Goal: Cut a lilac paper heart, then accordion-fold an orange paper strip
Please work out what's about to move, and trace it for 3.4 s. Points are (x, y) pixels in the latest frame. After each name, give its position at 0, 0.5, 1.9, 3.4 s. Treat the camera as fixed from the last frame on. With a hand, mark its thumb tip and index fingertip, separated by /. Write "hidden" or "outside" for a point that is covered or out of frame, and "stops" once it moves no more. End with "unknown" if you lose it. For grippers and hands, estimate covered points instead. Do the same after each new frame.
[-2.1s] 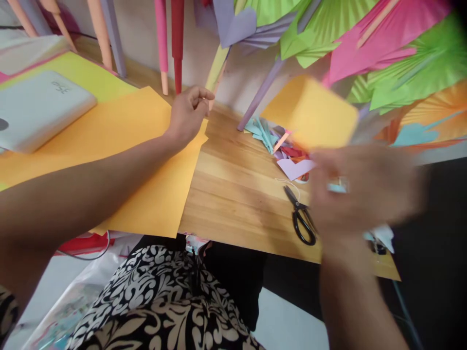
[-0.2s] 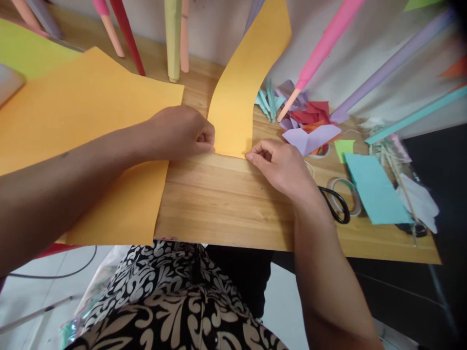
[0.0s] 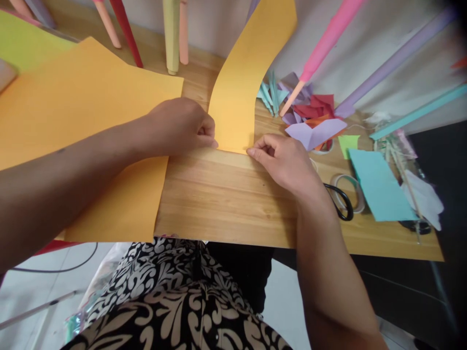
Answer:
orange paper strip: (244, 73) (238, 82) (237, 89) (234, 89)
left hand: (215, 141)/(202, 143) (213, 140)/(202, 142) (227, 151)/(218, 153) (191, 134)/(197, 135)
right hand: (249, 150)/(254, 157) (245, 144)/(254, 154) (259, 144)/(250, 140) (245, 152)/(243, 156)

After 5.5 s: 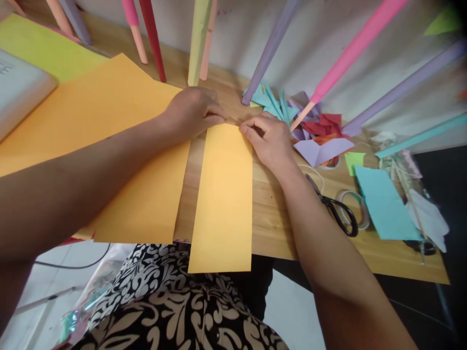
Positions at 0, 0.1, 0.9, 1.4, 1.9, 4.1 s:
orange paper strip: (225, 193) (222, 193) (220, 189) (218, 186) (216, 190) (217, 195)
left hand: (225, 119)/(225, 123) (224, 120)/(225, 122) (221, 117)/(226, 122) (227, 118)/(232, 130) unknown

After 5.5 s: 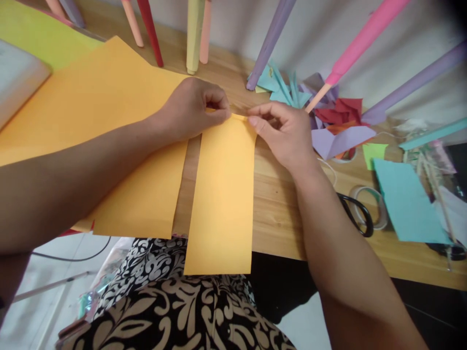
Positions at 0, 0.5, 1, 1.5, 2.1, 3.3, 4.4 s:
orange paper strip: (225, 190) (220, 180) (231, 149) (261, 26) (270, 71) outside (269, 64)
left hand: (226, 111)/(221, 118) (217, 98)/(212, 105) (217, 60)/(212, 73) outside/(172, 12) (235, 135)/(235, 134) (203, 6)/(200, 48) (217, 130)/(214, 137)
right hand: (253, 117)/(251, 119) (258, 116)/(254, 120) (295, 94)/(291, 98) (247, 129)/(238, 133) (256, 143)/(250, 149) (272, 117)/(253, 111) (247, 149)/(248, 148)

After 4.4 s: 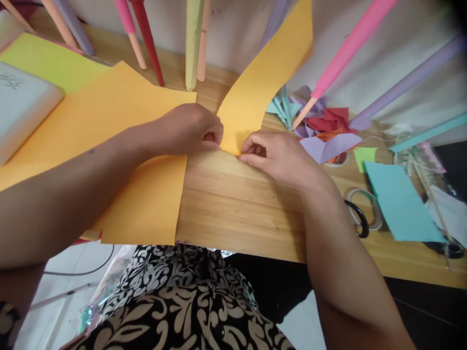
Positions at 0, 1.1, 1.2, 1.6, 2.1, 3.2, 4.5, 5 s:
orange paper strip: (259, 83) (245, 105) (244, 106) (240, 109) (241, 111) (240, 109) (240, 117) (242, 111)
left hand: (215, 141)/(212, 147) (210, 141)/(209, 141) (207, 140)/(208, 140) (208, 142)/(204, 143) (208, 142)/(206, 142) (209, 138)/(202, 138) (230, 162)/(213, 163) (214, 158)/(201, 167)
right hand: (244, 157)/(244, 156) (250, 150)/(248, 153) (250, 149)/(248, 153) (241, 150)/(249, 153) (239, 148)/(252, 155) (242, 149)/(250, 153) (250, 152)/(253, 158) (274, 135)/(270, 139)

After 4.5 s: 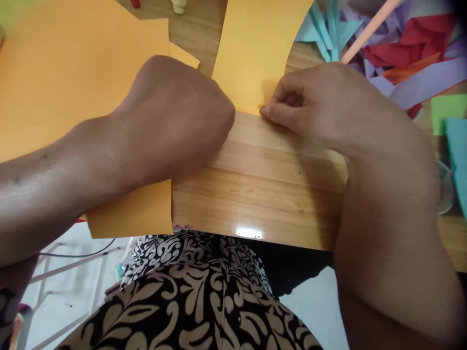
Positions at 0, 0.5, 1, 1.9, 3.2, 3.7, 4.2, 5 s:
orange paper strip: (255, 44) (260, 28) (272, 7) outside outside (375, 63) (252, 175) (239, 169)
left hand: (239, 123)/(218, 130) (217, 119)/(202, 135) (214, 128)/(193, 138) unknown
right hand: (269, 109)/(272, 119) (310, 76)/(301, 87) (279, 133)/(262, 140) (261, 108)/(258, 125) (266, 80)/(263, 90) unknown

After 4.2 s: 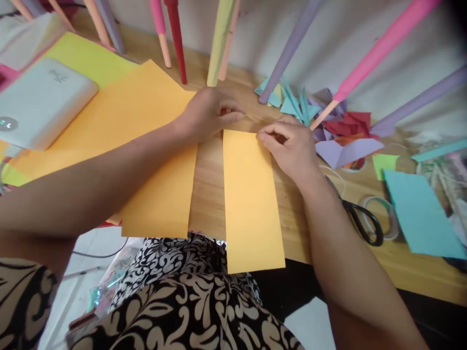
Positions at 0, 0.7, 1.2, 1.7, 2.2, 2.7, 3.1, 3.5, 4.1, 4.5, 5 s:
orange paper strip: (252, 196) (241, 191) (238, 189) (237, 191) (238, 192) (239, 191) (240, 191) (234, 191) (244, 177) (233, 176) (231, 190)
left hand: (245, 114)/(242, 120) (239, 125)/(244, 128) unknown
right hand: (260, 135)/(256, 140) (263, 135)/(254, 135) (270, 136)/(255, 136) (259, 137)/(252, 136) (269, 149)/(258, 144) (272, 150)/(270, 156) (281, 129)/(273, 132) (262, 139)/(262, 138) (282, 114)/(272, 116) (277, 120)/(271, 119) (261, 137)/(259, 125)

